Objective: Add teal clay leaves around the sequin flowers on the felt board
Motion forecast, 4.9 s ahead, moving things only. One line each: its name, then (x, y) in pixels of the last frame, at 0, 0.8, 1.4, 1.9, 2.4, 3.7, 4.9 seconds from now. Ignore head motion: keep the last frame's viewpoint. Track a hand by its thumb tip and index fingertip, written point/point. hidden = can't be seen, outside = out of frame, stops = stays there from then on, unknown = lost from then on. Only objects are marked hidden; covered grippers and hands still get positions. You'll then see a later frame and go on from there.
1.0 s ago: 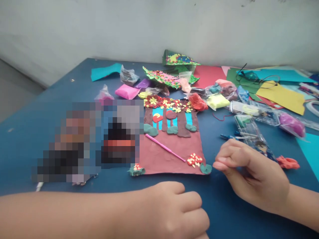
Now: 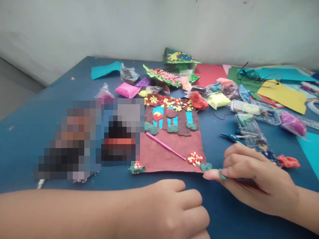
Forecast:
teal clay lump: hidden outside outside outside outside outside (194, 237)
small teal clay leaf: (222, 175) (202, 176) (207, 180) (204, 170) (203, 170) (206, 169) (206, 169)
left hand: outside (198, 182)/(199, 185) (196, 180)/(202, 185) (191, 189)/(198, 198) (193, 192)/(199, 180) (193, 197)/(198, 186) unknown
right hand: (212, 168)/(227, 181) (229, 210)/(201, 179) (209, 178)/(205, 174) (206, 166)/(210, 174) (204, 166)/(206, 172) (223, 210)/(213, 196) unknown

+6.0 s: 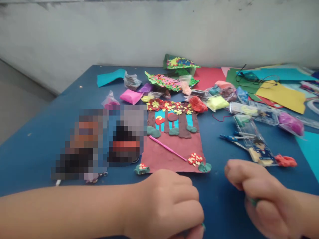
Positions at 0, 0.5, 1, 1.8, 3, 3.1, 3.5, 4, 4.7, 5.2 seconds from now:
teal clay lump: (203, 228) hidden hidden hidden (201, 213) (201, 213) (201, 213) (201, 213) (201, 213) hidden
small teal clay leaf: (253, 202) (229, 185) (213, 173) (219, 166) (198, 191) (196, 192) (212, 191) (198, 182) (208, 182) (203, 167)
left hand: (207, 224)/(193, 229) (207, 221)/(201, 211) (205, 219)/(200, 211) (205, 222)/(196, 213) (207, 200)/(197, 207) (204, 201)/(195, 211) (199, 191)/(200, 211) (198, 182)/(196, 193) (202, 189)/(205, 191) (202, 209)/(200, 203)
right hand: (260, 196)/(245, 201) (214, 163)/(218, 170) (213, 172)/(216, 182) (221, 170)/(217, 170) (207, 204)/(197, 194) (212, 210)/(198, 195) (221, 196)/(204, 189) (217, 187)/(200, 183) (215, 181)/(209, 180) (210, 165)/(205, 166)

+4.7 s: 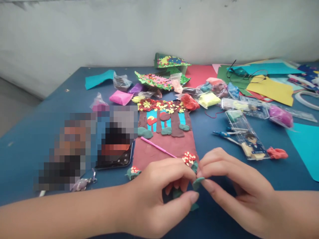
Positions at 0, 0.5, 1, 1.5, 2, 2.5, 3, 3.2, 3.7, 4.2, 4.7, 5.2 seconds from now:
small teal clay leaf: (198, 183) (196, 166) (194, 168) (192, 171) (190, 171) (188, 166) stops
left hand: (193, 190)/(196, 192) (194, 211)/(193, 204) (189, 212)/(191, 195) (190, 217)/(192, 196) (189, 215)/(193, 195) (188, 215)/(192, 195) (188, 214)/(193, 194) (188, 213)/(192, 194) (192, 221)/(194, 202) (191, 206)/(186, 208) (193, 219)/(183, 226) (195, 225)/(189, 192)
right hand: (205, 181)/(199, 180) (201, 163)/(196, 165) (201, 166)/(194, 167) (199, 169)/(192, 170) (197, 171)/(188, 169) (194, 168)/(188, 169) (210, 169)/(194, 171) (208, 171)/(193, 173) (208, 182)/(194, 178) (211, 215)/(199, 210) (235, 225)/(224, 217) (220, 192)/(205, 189)

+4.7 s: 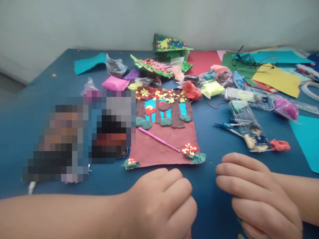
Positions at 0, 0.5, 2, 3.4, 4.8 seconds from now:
small teal clay leaf: (239, 220) hidden hidden hidden (209, 196)
left hand: (194, 212)/(183, 217) (197, 219)/(190, 185) (195, 212)/(184, 185) (196, 214)/(186, 184) (197, 217)/(185, 187)
right hand: (245, 222)/(227, 209) (226, 186)/(208, 181) unknown

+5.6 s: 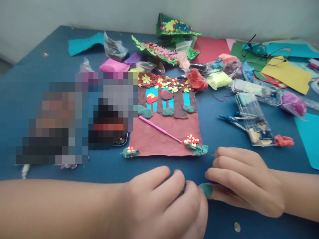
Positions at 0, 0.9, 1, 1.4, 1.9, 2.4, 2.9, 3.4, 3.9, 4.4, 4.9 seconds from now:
small teal clay leaf: (206, 190) (204, 165) (202, 162) (197, 154) (198, 154) (196, 153) (197, 152) (199, 150) stops
left hand: (196, 216)/(200, 197) (188, 189)/(196, 176) unknown
right hand: (208, 187)/(205, 178) (230, 178)/(212, 167) (225, 169)/(209, 161) (214, 173)/(202, 159) (211, 173)/(201, 161) (210, 172)/(201, 161) (213, 172)/(201, 157) (217, 169)/(203, 155) (215, 170)/(203, 159) (212, 171)/(201, 159) (212, 172)/(201, 160)

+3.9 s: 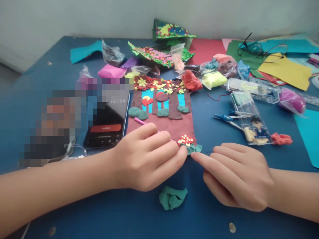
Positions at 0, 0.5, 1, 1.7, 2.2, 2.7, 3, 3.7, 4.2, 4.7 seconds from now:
teal clay lump: (172, 197) (172, 197) (172, 197) (172, 197) (172, 197) (172, 197) (172, 197) (172, 197) (186, 196) (191, 199)
small teal clay leaf: (190, 151) (191, 152) (191, 152) (190, 150) (186, 153) stops
left hand: (179, 156)/(183, 151) (181, 155)/(186, 149) (177, 154)/(183, 153) (177, 154)/(183, 152) (176, 154)/(182, 150) (172, 172)/(179, 164) (175, 169)/(180, 163) (170, 185)/(176, 177) (185, 198)/(175, 197) (182, 202)/(171, 208)
right hand: (205, 169)/(193, 158) (203, 170)/(192, 159) (202, 171)/(192, 159) (202, 170)/(192, 157) (201, 169)/(189, 156) (199, 169)/(188, 157) (198, 171)/(188, 158) (191, 200)/(185, 185) (197, 198)/(192, 191) (201, 201)/(205, 202)

